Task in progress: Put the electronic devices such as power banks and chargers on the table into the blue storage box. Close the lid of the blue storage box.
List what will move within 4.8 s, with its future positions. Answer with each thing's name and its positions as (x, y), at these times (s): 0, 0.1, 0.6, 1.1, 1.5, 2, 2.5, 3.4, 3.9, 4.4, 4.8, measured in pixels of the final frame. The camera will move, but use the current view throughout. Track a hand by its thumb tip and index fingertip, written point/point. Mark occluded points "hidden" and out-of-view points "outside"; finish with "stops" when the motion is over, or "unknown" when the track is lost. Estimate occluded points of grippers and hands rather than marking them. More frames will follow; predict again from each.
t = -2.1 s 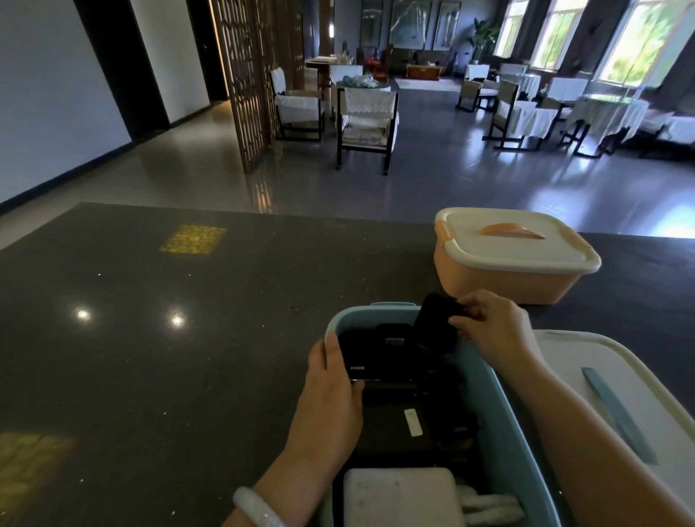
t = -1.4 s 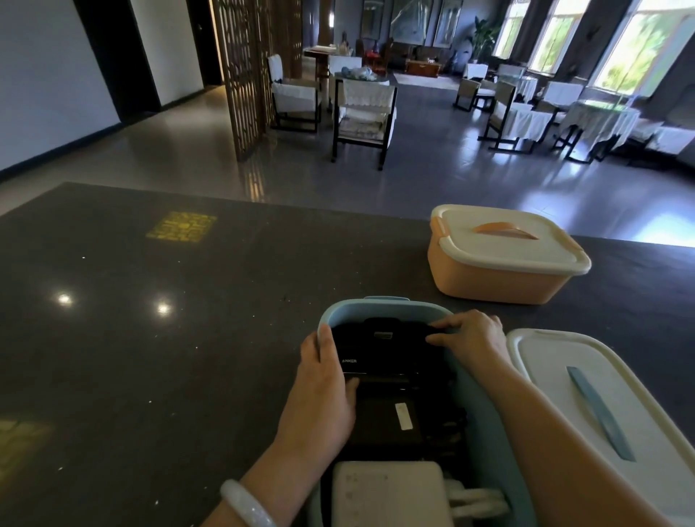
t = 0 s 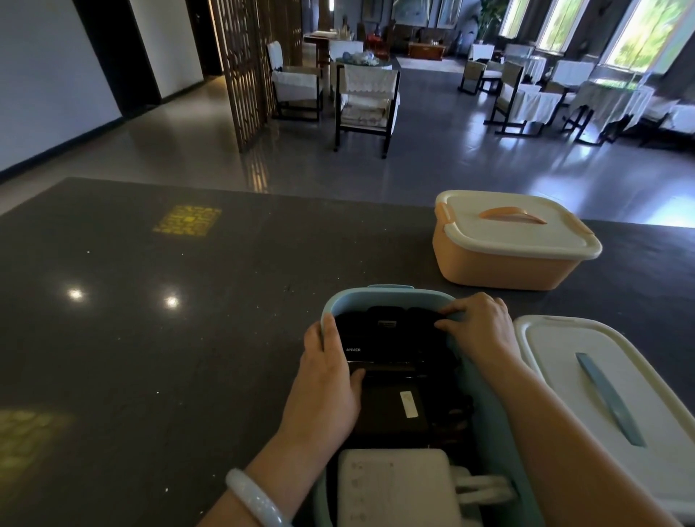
white lid with blue handle: (609, 399) (609, 399) (609, 399) (609, 399) (609, 399) (609, 399) (609, 399) (617, 395) (538, 334) (413, 387) (413, 409)
left hand: (366, 363)/(332, 299) (364, 362)/(330, 300) (365, 364)/(334, 300) (364, 363)/(336, 303) (363, 363)/(333, 304) (416, 356)/(396, 322) (607, 383)/(590, 364) (585, 396)/(541, 374) (480, 314)/(432, 278) (324, 381)/(304, 348) (328, 399)/(311, 363)
right hand: (438, 319)/(440, 305) (439, 317)/(440, 304) (443, 314)/(443, 302) (428, 399)/(413, 359) (431, 411)/(416, 373) (495, 371)/(483, 341) outside/(687, 373) (684, 412)/(691, 385) (632, 339)/(618, 318) (507, 387)/(500, 362) (508, 417)/(508, 386)

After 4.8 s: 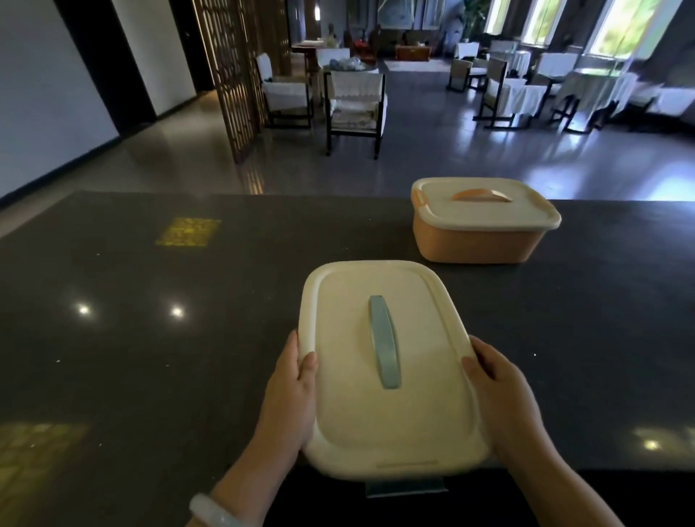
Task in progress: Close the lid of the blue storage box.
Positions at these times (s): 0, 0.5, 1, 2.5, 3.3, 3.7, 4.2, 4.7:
blue storage box: (400, 478) (400, 478) (400, 478) (400, 478) (400, 478) (400, 478) (389, 368) (411, 384)
white lid with blue handle: (386, 356) (387, 355) (387, 358) (384, 350) (384, 350) (384, 350) (391, 341) (406, 351)
left hand: (310, 348)/(296, 323) (329, 346)/(309, 299) (380, 373)/(385, 330) (383, 303)/(367, 272) (382, 307)/(371, 272) (382, 306)/(366, 278) (410, 304)/(394, 270) (319, 347)/(266, 336)
right hand: (463, 355)/(465, 332) (462, 353)/(467, 330) outside/(396, 380) (409, 320)/(404, 289) (372, 266)/(365, 261) (372, 264)/(366, 260) (429, 267)/(430, 267) (488, 317)/(500, 328)

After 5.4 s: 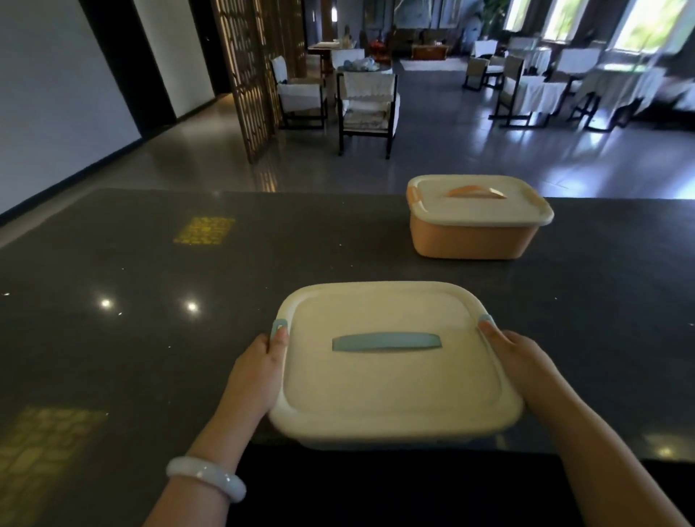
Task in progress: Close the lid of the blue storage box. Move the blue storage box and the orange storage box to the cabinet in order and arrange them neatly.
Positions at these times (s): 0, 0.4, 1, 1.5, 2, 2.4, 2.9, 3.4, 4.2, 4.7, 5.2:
blue storage box: (393, 397) (433, 431) outside outside outside outside outside outside hidden hidden hidden
white lid with blue handle: (389, 350) (437, 388) outside outside outside outside outside hidden hidden hidden hidden
left hand: (282, 322)/(283, 350) (339, 334)/(330, 354) outside/(683, 394) outside outside outside outside outside unknown
right hand: (481, 317)/(480, 342) (555, 386)/(551, 423) outside unknown

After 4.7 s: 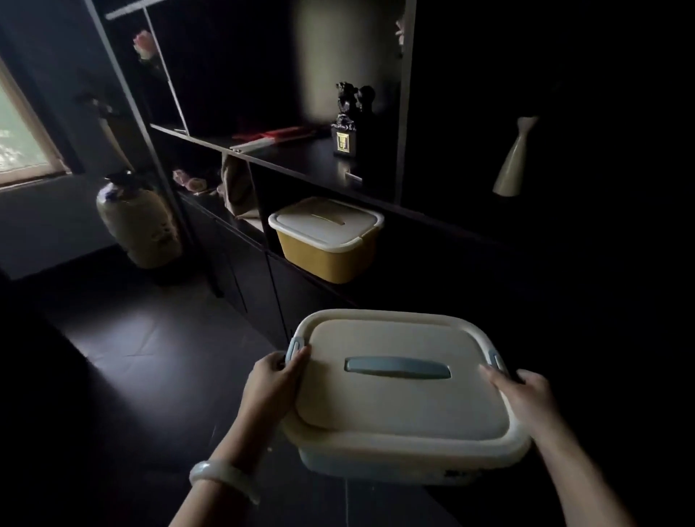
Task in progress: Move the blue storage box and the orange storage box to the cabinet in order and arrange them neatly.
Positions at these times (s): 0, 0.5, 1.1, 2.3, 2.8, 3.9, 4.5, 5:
blue storage box: (400, 432) (410, 380) (420, 383) (437, 368) (433, 362) (433, 340) stops
white lid with blue handle: (399, 376) (419, 339) (437, 354) (452, 345) (449, 338) (447, 317) stops
left hand: (304, 344)/(292, 377) (345, 276)/(335, 298) (363, 271)/(353, 288) (372, 290)/(372, 296) (370, 285)/(373, 287) (370, 271)/(371, 275) stops
right hand: (480, 369)/(498, 390) (477, 314)/(496, 328) (468, 323)/(505, 340) (477, 314)/(508, 333) (471, 305)/(500, 323) (466, 286)/(485, 303) (463, 290)/(485, 307) (461, 292)/(486, 309)

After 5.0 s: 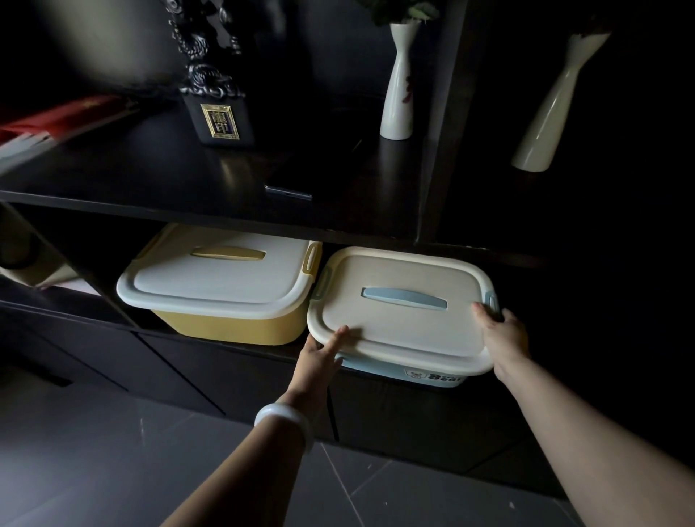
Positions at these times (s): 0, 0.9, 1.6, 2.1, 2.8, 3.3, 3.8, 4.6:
blue storage box: (402, 338) (403, 338) (417, 329) stops
white lid with blue handle: (404, 304) (404, 304) (439, 305) stops
left hand: (345, 328)/(342, 324) (353, 330)/(349, 349) (545, 452)/(545, 396) outside unknown
right hand: (475, 302)/(499, 308) (474, 309)/(490, 321) (628, 455)/(628, 405) outside unknown

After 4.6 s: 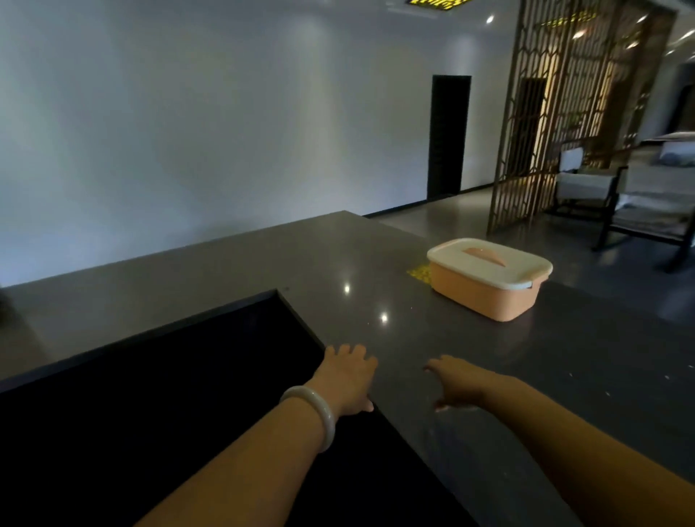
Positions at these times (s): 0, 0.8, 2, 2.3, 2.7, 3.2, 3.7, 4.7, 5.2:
orange storage box with lid: (488, 278) (488, 278) (477, 288) (468, 308) (479, 344) outside hidden hidden hidden
left hand: (372, 405)/(372, 358) (449, 278)/(459, 261) (447, 249)/(438, 258) (436, 265)/(428, 274) (452, 288)/(441, 297) (619, 421)/(584, 423) unknown
right hand: (431, 410)/(423, 362) (486, 295)/(499, 279) (526, 283)/(533, 300) (517, 304)/(520, 321) (538, 355)/(541, 372) outside unknown

